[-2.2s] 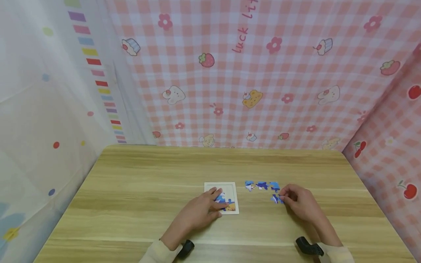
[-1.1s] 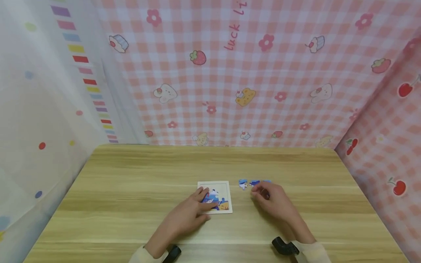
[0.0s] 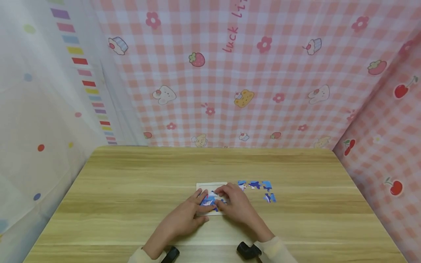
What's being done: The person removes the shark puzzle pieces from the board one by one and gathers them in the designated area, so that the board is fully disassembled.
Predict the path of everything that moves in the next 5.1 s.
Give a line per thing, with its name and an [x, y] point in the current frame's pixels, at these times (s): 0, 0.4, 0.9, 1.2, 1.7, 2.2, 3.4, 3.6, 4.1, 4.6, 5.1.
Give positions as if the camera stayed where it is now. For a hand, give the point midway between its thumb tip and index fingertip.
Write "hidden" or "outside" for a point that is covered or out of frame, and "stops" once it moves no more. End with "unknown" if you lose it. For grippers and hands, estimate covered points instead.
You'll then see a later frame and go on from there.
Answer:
light blue and white puzzle piece: [212, 197] [213, 197] [213, 197] [213, 196] [222, 195] [238, 192] [256, 196] stops
right hand: [214, 194] [215, 195] [215, 194] [215, 194] [223, 193] [239, 190] [256, 194] [257, 194] [248, 191] [232, 191] [215, 193]

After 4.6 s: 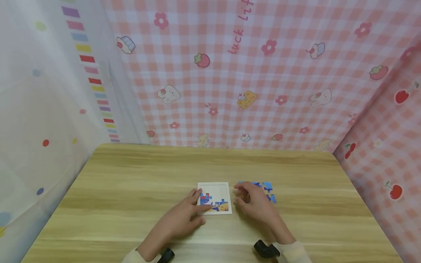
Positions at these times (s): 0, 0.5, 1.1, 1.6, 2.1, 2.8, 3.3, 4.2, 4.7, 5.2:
blue and red puzzle piece: [205, 199] [205, 199] [206, 199] [206, 199] [206, 198] [209, 195] [223, 193] [242, 195] stops
right hand: [233, 191] [216, 193] [208, 194] [208, 194] [209, 193] [212, 191] [225, 189] [244, 191] stops

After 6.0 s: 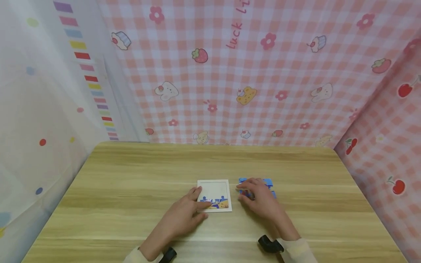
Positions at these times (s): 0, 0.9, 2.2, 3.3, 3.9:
right hand: [235, 190] [225, 200] [225, 200] [225, 199] [231, 196]

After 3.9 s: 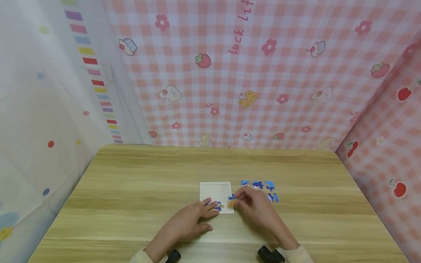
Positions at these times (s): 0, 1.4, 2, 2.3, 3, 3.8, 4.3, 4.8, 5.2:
orange and blue corner puzzle piece: [232, 202] [273, 208] [277, 210] [276, 210] hidden hidden [277, 211] stops
right hand: [233, 197] [271, 201] [274, 204] [274, 203] [259, 201] [235, 199] [220, 201] stops

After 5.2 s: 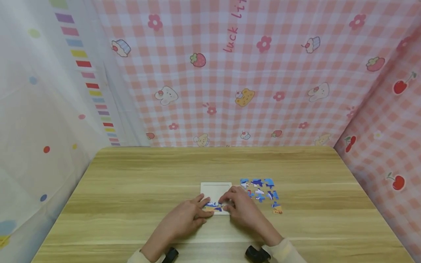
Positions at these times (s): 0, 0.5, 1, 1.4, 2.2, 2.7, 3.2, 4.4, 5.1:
dark blue, white and orange edge puzzle piece: [218, 207] [217, 207] [217, 207] [216, 207] [229, 205] [245, 204] [256, 206] [262, 208] hidden
left hand: [209, 212] [209, 214] [209, 213] [209, 214] [209, 214] [209, 213] [209, 213] [210, 212] [205, 196]
right hand: [220, 202] [220, 201] [217, 202] [218, 202] [232, 200] [247, 200] [258, 201] [260, 203] [243, 199]

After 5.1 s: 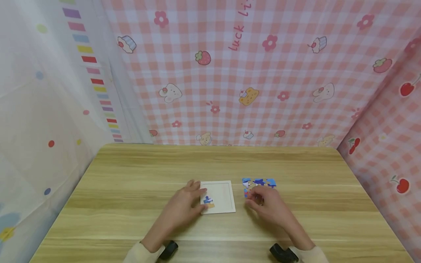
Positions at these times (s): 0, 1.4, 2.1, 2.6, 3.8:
blue and sandy yellow corner puzzle piece: [209, 203] [209, 203] [213, 203] [223, 202] [247, 206]
right hand: [244, 199] [209, 200] [214, 199] [223, 198] [245, 202]

